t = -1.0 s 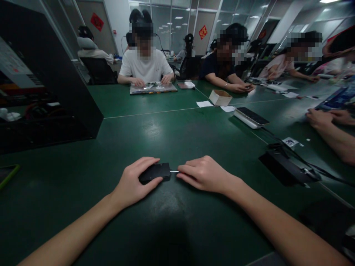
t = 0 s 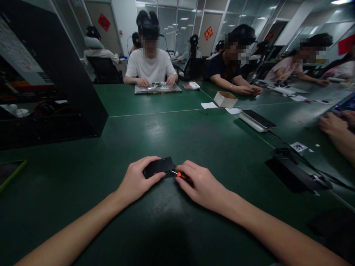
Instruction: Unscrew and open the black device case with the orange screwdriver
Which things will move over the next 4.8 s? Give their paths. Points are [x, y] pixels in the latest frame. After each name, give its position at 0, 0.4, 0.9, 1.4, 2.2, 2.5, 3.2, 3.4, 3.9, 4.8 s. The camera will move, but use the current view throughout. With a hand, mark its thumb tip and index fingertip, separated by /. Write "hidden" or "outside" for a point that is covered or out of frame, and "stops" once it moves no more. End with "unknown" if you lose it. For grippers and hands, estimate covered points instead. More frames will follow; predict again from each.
orange and black screwdriver: [181, 176] [181, 177] [181, 171] [175, 175] [174, 175] [178, 175] [180, 175] [175, 175] [182, 173] [173, 160]
black case base with green circuit board: [163, 174] [161, 175] [164, 175] [164, 174] [163, 176] [164, 176] [165, 177] [164, 176] [164, 175] [170, 178]
left hand: [164, 173]/[162, 160] [156, 175]/[158, 162] [159, 175]/[159, 162] [161, 176]/[160, 162] [160, 177]/[162, 162] [160, 178]/[163, 161] [161, 179]/[163, 162] [160, 177]/[163, 161] [159, 177]/[162, 160] [163, 181]/[165, 165]
right hand: [178, 179]/[173, 173] [180, 180]/[175, 177] [188, 176]/[182, 174] [183, 179]/[177, 177] [182, 179]/[174, 175] [178, 182]/[171, 169] [177, 183]/[176, 170] [178, 180]/[171, 170] [182, 179]/[176, 167] [179, 180]/[172, 164]

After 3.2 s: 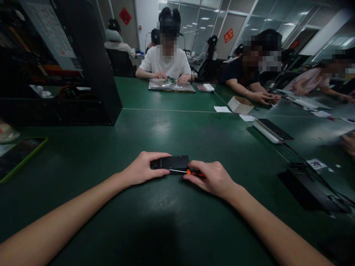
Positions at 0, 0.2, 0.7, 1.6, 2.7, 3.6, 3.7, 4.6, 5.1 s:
orange and black screwdriver: [189, 172] [183, 171] [190, 171] [194, 166] stops
flat black case cover: [171, 162] [171, 161] [169, 160] [173, 165] [169, 155] [164, 150] stops
left hand: [169, 173]/[173, 157] [169, 171]/[172, 156] [168, 171]/[172, 155] [171, 175]/[175, 161] [163, 148]/[164, 155] [161, 148]/[158, 141] [162, 149]/[159, 143] stops
right hand: [186, 179]/[185, 166] [186, 176]/[180, 166] [190, 176]/[185, 164] [188, 177]/[183, 159] [185, 180]/[183, 160] [182, 181]/[179, 172] [180, 184]/[178, 171] [181, 188]/[181, 182] [175, 187]/[169, 168]

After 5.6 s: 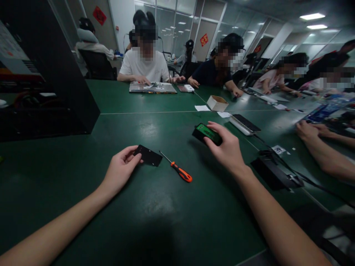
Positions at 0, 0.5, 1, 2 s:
flat black case cover: [149, 156] [150, 158] [154, 164] [239, 129]
black case base with green circuit board: [207, 134] [238, 141] [243, 146] [243, 146]
left hand: [143, 154]/[142, 147] [144, 157]/[144, 151] [147, 160]/[148, 154] [153, 165]/[154, 162]
right hand: [205, 138]/[205, 127] [236, 138]/[244, 127] [212, 135]/[210, 129] [237, 133]/[240, 129]

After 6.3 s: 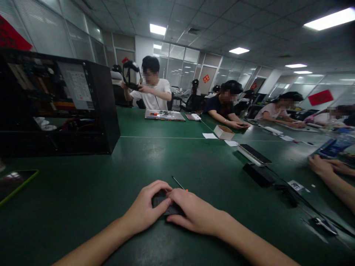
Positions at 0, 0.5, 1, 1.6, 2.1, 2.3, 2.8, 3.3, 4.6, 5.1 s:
orange and black screwdriver: [184, 188] [191, 193] [189, 183] [194, 176] [188, 178] [190, 175] [190, 177] [188, 176] [192, 177] [193, 174]
left hand: [170, 201]/[173, 193] [174, 212]/[178, 198] [174, 213]/[177, 198] [174, 212]/[179, 198] [173, 212]/[179, 197] [175, 212]/[182, 197] [175, 212]/[180, 197] [175, 211]/[181, 197] [173, 213]/[176, 197] [174, 213]/[176, 197]
right hand: [169, 224]/[167, 208] [191, 202]/[186, 190] [193, 184]/[191, 180] [187, 170]/[182, 169] [182, 172]/[178, 172] [184, 170]/[180, 170] [183, 172]/[179, 170] [179, 172]/[176, 171] [181, 181]/[179, 180] [189, 174]/[178, 173]

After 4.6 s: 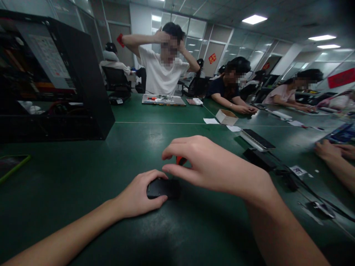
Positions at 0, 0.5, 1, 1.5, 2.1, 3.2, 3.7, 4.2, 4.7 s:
orange and black screwdriver: [180, 162] [181, 158] [180, 165] [176, 156] [179, 161] [173, 168] [173, 168] [171, 168] [170, 179]
right hand: [169, 166]/[166, 165] [178, 159]/[166, 158] [176, 168]/[160, 165] [174, 161]/[159, 148] [173, 164]/[159, 156] [166, 172]/[151, 161] [166, 171]/[151, 160] [162, 173]/[155, 162] [168, 181]/[161, 186]

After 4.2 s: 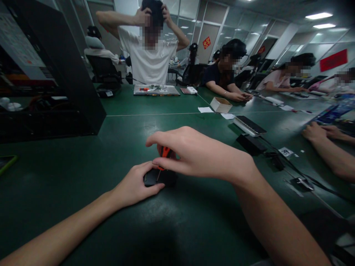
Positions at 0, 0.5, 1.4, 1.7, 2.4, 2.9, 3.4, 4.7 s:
orange and black screwdriver: [164, 157] [163, 168] [166, 162] [167, 159] [170, 164] [188, 162] [198, 158] [198, 157]
right hand: [155, 162]/[148, 152] [161, 170]/[154, 175] [165, 163]/[142, 165] [160, 159]/[153, 160] [171, 165]/[143, 167] [184, 168]/[189, 170] [195, 162]/[199, 163] [195, 160]/[199, 162]

